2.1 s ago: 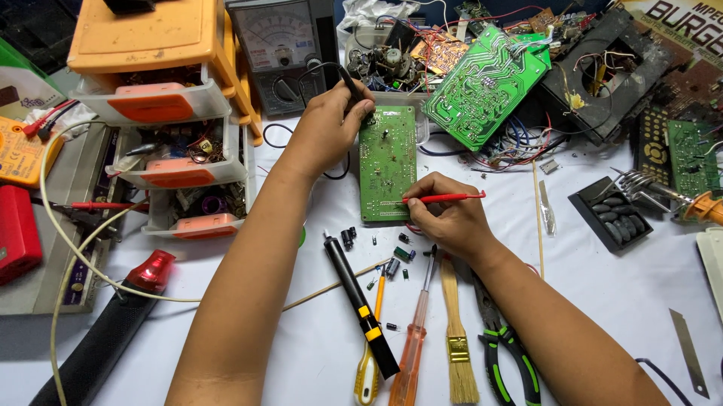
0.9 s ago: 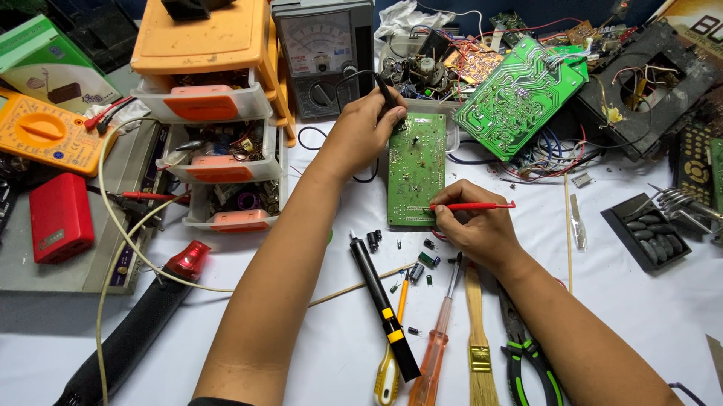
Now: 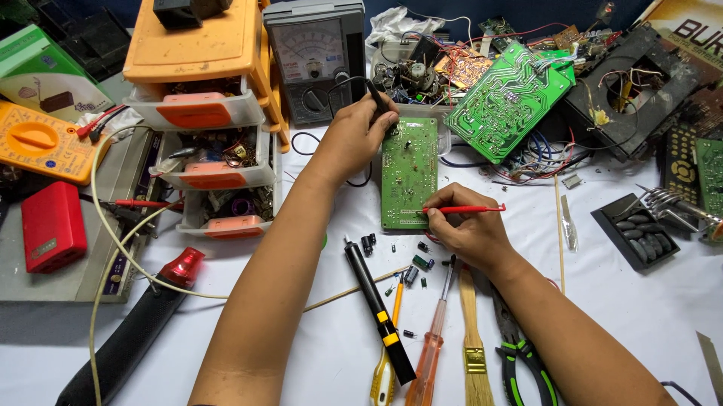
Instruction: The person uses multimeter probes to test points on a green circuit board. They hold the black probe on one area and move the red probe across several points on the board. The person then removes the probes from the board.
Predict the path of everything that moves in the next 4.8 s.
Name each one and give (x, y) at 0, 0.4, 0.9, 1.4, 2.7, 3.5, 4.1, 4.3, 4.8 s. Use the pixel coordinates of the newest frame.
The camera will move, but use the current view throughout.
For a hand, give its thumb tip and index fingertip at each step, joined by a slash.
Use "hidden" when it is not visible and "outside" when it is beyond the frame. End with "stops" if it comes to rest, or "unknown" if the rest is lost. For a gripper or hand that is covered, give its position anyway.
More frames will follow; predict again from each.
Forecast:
right hand: (431, 211)/(426, 207) (431, 211)/(427, 206) (431, 211)/(426, 206) (431, 211)/(427, 206) (433, 210)/(428, 204) (437, 199)/(442, 193) (430, 212)/(433, 208) stops

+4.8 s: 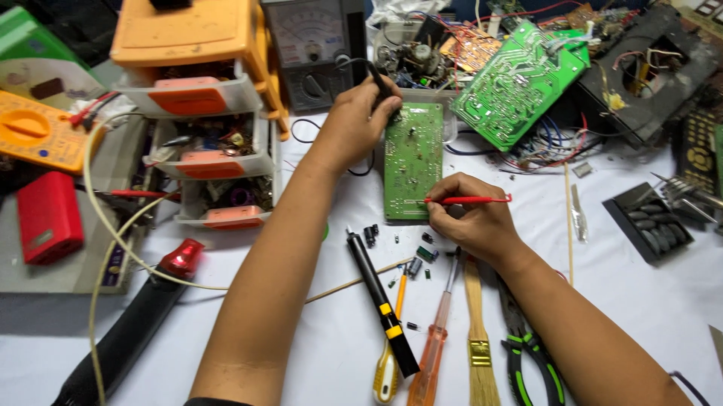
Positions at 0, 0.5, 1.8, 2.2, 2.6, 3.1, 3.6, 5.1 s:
right hand: (433, 205)/(433, 199) (429, 207)/(431, 199) (430, 206)/(430, 199) (429, 205)/(432, 199) (429, 205)/(432, 199) (439, 194)/(443, 187) (429, 204)/(430, 197) (428, 204)/(429, 198)

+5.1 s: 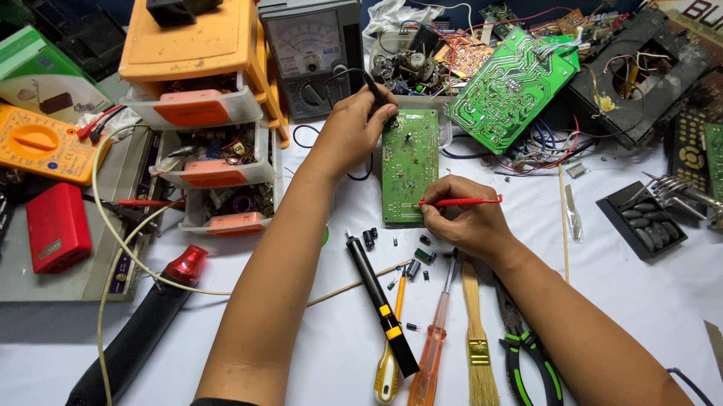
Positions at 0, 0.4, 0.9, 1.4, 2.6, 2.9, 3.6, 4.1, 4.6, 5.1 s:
right hand: (424, 208)/(425, 202) (425, 207)/(425, 201) (434, 197)/(437, 192) (426, 207)/(430, 200) (423, 208)/(423, 203) stops

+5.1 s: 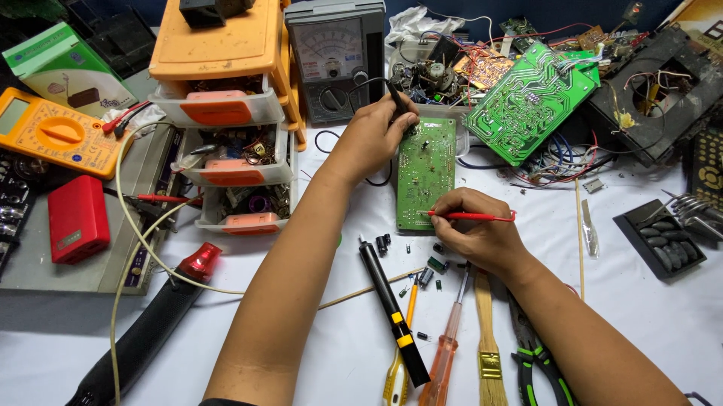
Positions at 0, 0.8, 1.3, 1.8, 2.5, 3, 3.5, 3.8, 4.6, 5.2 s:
red multimeter probe: (470, 215) (470, 215) (470, 216) (499, 193) stops
right hand: (435, 218)/(436, 212) (434, 218)/(434, 212) (435, 218)/(435, 212) (467, 188)/(471, 184) (461, 194)/(464, 189) (463, 196)/(465, 190) (464, 197)/(468, 193) (464, 198)/(468, 194) (462, 198)/(466, 194) (463, 193)/(467, 187)

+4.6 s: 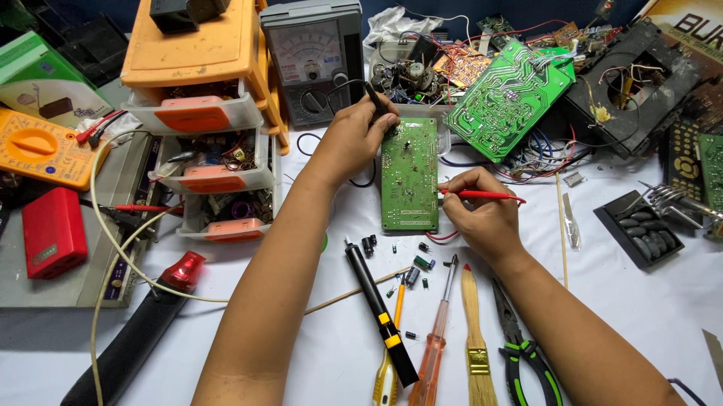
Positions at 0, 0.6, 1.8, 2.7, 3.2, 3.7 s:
red multimeter probe: (479, 194) (481, 190) (522, 202) (523, 254) (529, 251) (529, 251)
black multimeter probe: (377, 103) (377, 103) (349, 83) (331, 154) (346, 169) (348, 164)
left hand: (394, 114)/(397, 114) (393, 116)/(394, 116) (359, 92)/(360, 82) (300, 175)/(309, 157) (352, 211)/(341, 194) (354, 208)/(346, 190)
right hand: (446, 196)/(450, 192) (446, 192)/(451, 186) (514, 221)/(500, 194) (541, 236)/(557, 255) outside outside

